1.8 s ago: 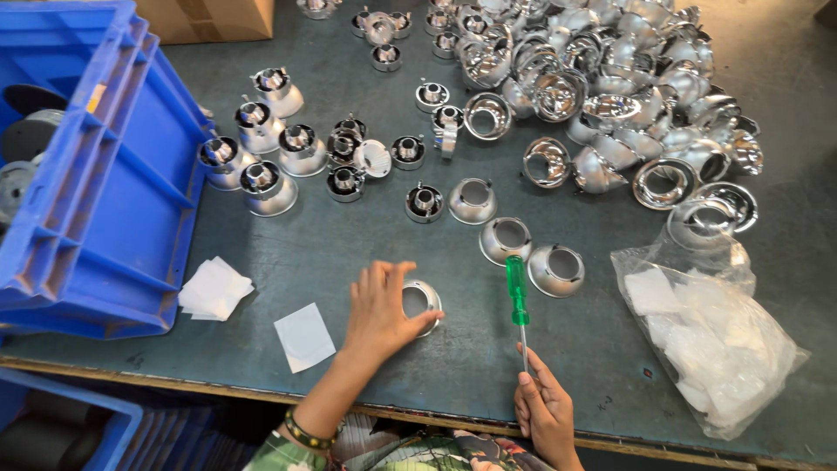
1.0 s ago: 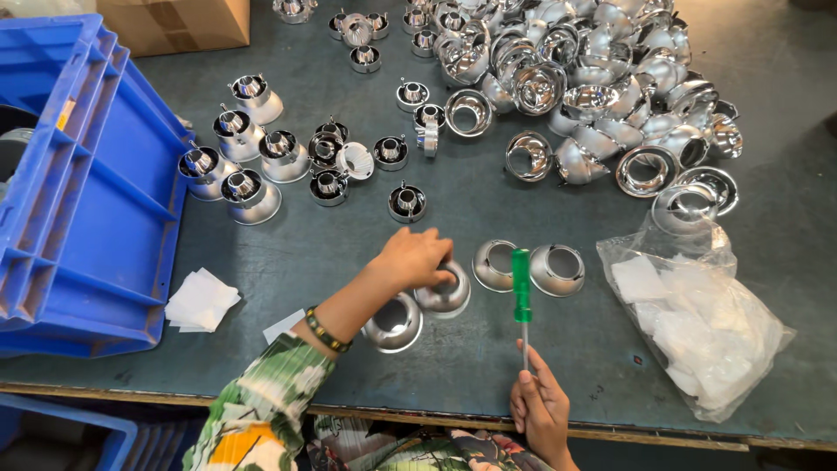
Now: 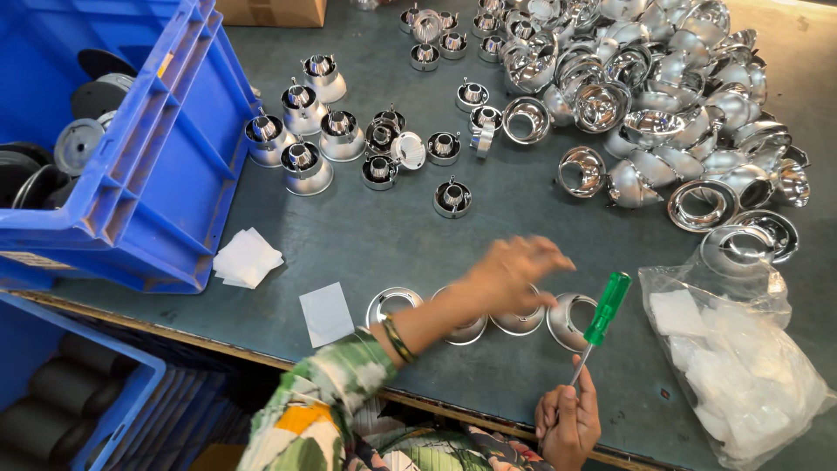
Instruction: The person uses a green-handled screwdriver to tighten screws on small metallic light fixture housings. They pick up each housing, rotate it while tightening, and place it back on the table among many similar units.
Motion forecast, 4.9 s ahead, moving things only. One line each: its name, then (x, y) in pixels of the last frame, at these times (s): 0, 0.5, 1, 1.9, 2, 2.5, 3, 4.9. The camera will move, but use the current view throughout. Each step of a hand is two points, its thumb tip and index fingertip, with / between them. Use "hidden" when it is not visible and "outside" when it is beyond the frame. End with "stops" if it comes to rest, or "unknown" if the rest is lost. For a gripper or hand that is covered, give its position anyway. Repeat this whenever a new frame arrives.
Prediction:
green-handled screwdriver: (596, 330) (576, 323) (562, 322) (440, 295) (438, 290) (475, 302) (483, 319) (503, 307)
silver cone reflector housing: (394, 311) (394, 311) (394, 311) (394, 311) (394, 311) (394, 311) (396, 318) (416, 313)
round chrome socket cap: (452, 199) (456, 192) (387, 308) (378, 278) (379, 288) (378, 310) (380, 305) (387, 300)
left hand: (544, 303)/(562, 262) (470, 215)/(454, 163) (393, 340)/(402, 273) (376, 304)/(382, 245) (377, 309)/(383, 251) (395, 346)/(389, 270) (390, 341)/(402, 267) (419, 326)/(422, 276)
right hand: (570, 389)/(575, 357) (556, 385)/(562, 356) (550, 387)/(557, 358) (446, 359)/(449, 328) (444, 354)/(448, 323) (477, 366)/(479, 333) (487, 384)/(489, 352) (506, 366)/(508, 337)

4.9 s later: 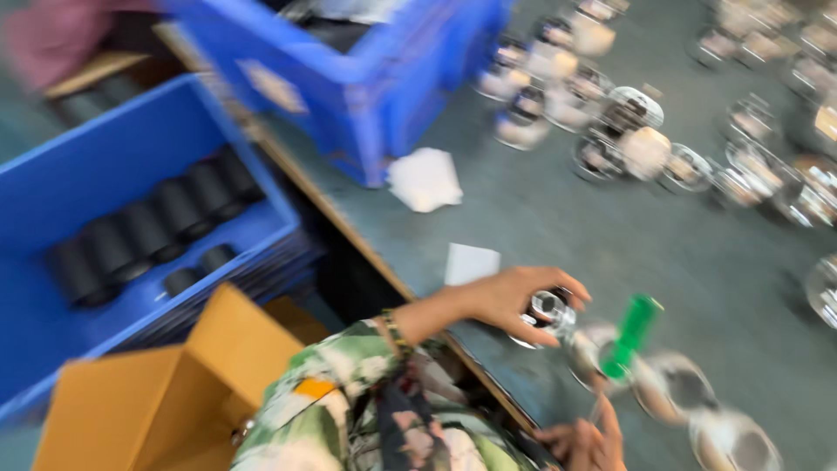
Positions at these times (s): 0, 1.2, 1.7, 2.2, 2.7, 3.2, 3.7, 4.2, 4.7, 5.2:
green-handled screwdriver: (617, 362) (577, 345) (582, 381) (581, 375) (577, 377) (564, 360) (615, 387) (591, 376) (538, 358) (568, 345)
silver cone reflector housing: (543, 323) (540, 325) (534, 334) (532, 331) (518, 291) (526, 324) (534, 329) (526, 323) (518, 317) (520, 313)
round chrome socket cap: (549, 310) (547, 317) (547, 331) (544, 327) (528, 283) (537, 319) (542, 325) (536, 315) stops
left hand: (548, 342)/(581, 298) (545, 357)/(571, 291) (546, 371)/(552, 296) (540, 370)/(548, 294) (534, 321)/(532, 248) (529, 356)/(534, 284) (541, 366)/(539, 291) (518, 353)/(541, 282) (524, 350)/(513, 262) (525, 346)/(517, 267)
right hand: (588, 419)/(603, 392) (574, 408)/(588, 379) (567, 464)/(590, 430) (568, 457)/(587, 423) (565, 458)/(576, 422) (565, 445)/(575, 408) (592, 469)/(613, 436) (582, 461)/(593, 424) (556, 444)/(568, 398) (574, 422)/(581, 390)

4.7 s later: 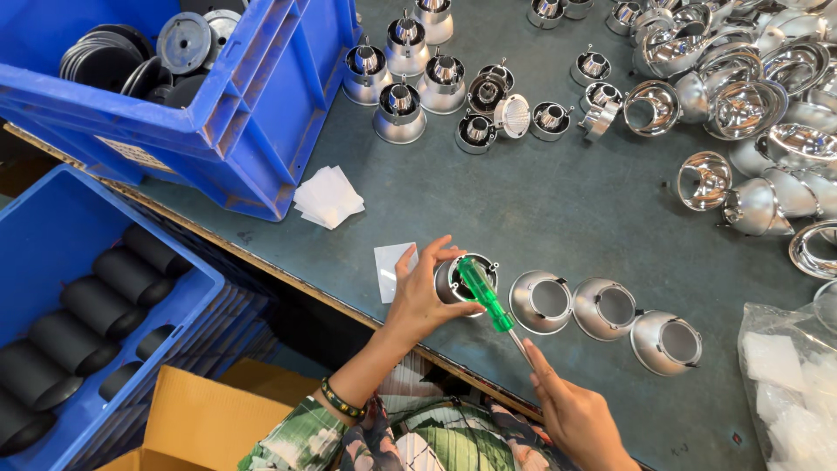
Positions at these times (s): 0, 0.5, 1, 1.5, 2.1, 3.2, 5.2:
green-handled screwdriver: (500, 318) (521, 297) (624, 325) (606, 337) (588, 338) (600, 331) hidden
silver cone reflector housing: (466, 287) (466, 282) (448, 222) (398, 156) (408, 160) stops
round chrome socket cap: (471, 277) (471, 276) (440, 199) (397, 138) (407, 144) stops
open yellow-brown cardboard box: (216, 421) (216, 421) (216, 421) hidden hidden hidden outside
left hand: (482, 314)/(448, 239) (481, 310)/(452, 243) (456, 225)/(433, 179) (410, 160)/(384, 120) (438, 237)/(440, 205) (385, 406)/(403, 407) (269, 433)/(269, 448)
right hand: (537, 387)/(535, 343) (547, 362)/(544, 332) (606, 388)/(610, 358) (581, 394)/(599, 370) (566, 394)/(585, 372) (574, 387)/(591, 364) unknown

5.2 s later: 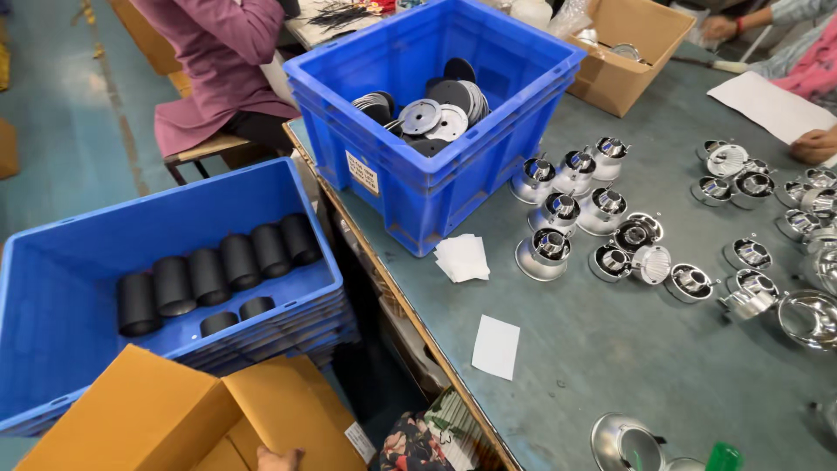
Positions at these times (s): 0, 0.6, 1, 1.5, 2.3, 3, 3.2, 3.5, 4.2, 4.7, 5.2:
silver cone reflector housing: (543, 256) (543, 256) (543, 256) (543, 256) (543, 256) (543, 256) (539, 261) (578, 237) (657, 212) stops
round chrome socket cap: (551, 243) (551, 243) (551, 243) (551, 243) (551, 243) (551, 243) (544, 249) (584, 225) (667, 199) stops
round chrome socket cap: (651, 264) (651, 264) (651, 264) (651, 264) (642, 287) (644, 333) (644, 333) (644, 333) (644, 333) (637, 341) (567, 367)
round chrome socket cap: (643, 226) (643, 226) (643, 226) (643, 226) (647, 246) (673, 295) stops
open yellow-brown cardboard box: (209, 425) (198, 439) (326, 375) stops
left hand: (292, 440)/(283, 454) (309, 452)/(299, 460) (427, 447)/(423, 437) (602, 337)/(605, 298) (672, 287)/(662, 248) (518, 254)/(504, 203) (519, 279)/(506, 207) (572, 254)/(551, 173) (646, 278)/(661, 240) (626, 346)/(639, 329) (553, 360)/(603, 322)

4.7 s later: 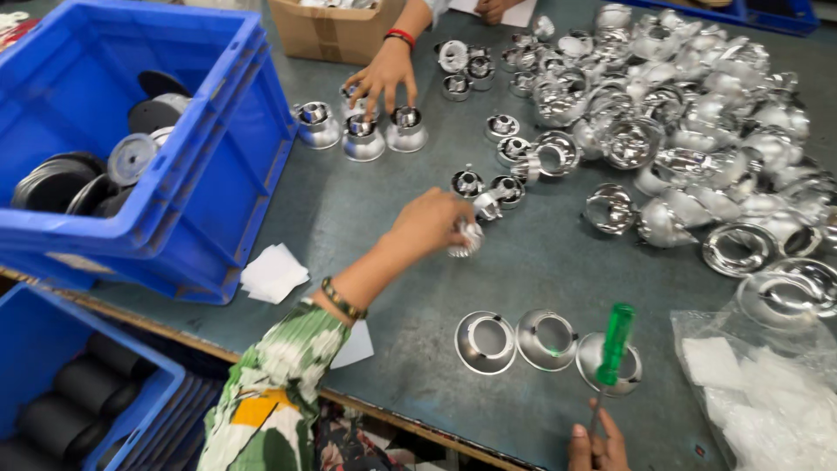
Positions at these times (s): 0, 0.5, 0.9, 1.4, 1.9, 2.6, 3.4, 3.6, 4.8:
green-handled screwdriver: (607, 372) (601, 363) (617, 365) (573, 341) (524, 267) (508, 304) (525, 334) stops
silver cone reflector housing: (485, 341) (485, 341) (485, 341) (485, 341) (485, 341) (462, 331) (466, 343) stops
round chrome socket cap: (464, 238) (423, 298) (435, 315) (432, 314) (496, 415) (437, 332) (470, 334) stops
left hand: (463, 246)/(465, 226) (413, 299)/(430, 242) (413, 354)/(434, 267) (435, 346)/(452, 288) (509, 444)/(501, 373) (444, 349)/(441, 301) (475, 368)/(481, 300) (476, 369)/(483, 303) (484, 384)/(485, 302)
right hand: (577, 423)/(600, 404) (576, 411)/(592, 389) (581, 399)/(595, 378) (557, 404)/(562, 389) (524, 316)/(531, 314) (507, 359)/(515, 357) (512, 387)/(516, 386) stops

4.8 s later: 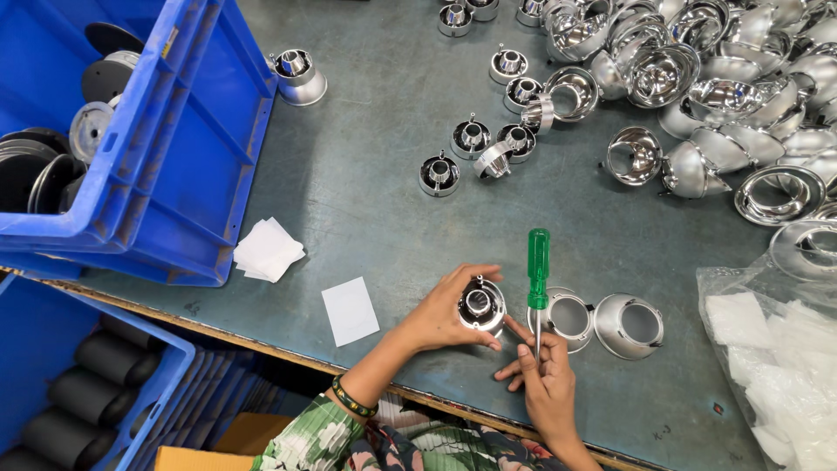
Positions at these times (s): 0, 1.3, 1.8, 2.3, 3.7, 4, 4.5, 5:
green-handled screwdriver: (538, 296) (598, 343) (541, 336) (558, 379) (544, 341) (539, 340) (585, 320) (533, 352)
silver cone reflector housing: (480, 311) (487, 313) (487, 314) (478, 318) (478, 303) (486, 308) (488, 306) (468, 291)
round chrome socket cap: (480, 304) (494, 304) (494, 306) (488, 303) (483, 293) (493, 302) (494, 297) (467, 277)
left hand: (497, 350)/(495, 265) (523, 351)/(486, 257) (519, 353)/(478, 254) (475, 343)/(482, 263) (495, 333)/(479, 256) (509, 341)/(492, 272) (508, 334)/(490, 267) (502, 306)/(462, 253)
right hand: (525, 346)/(530, 343) (596, 407)/(599, 378) (560, 396)/(564, 362) (583, 432)/(581, 401) (566, 405)/(570, 366) (568, 400)/(573, 371) (583, 382)/(591, 346) (551, 402)/(545, 368)

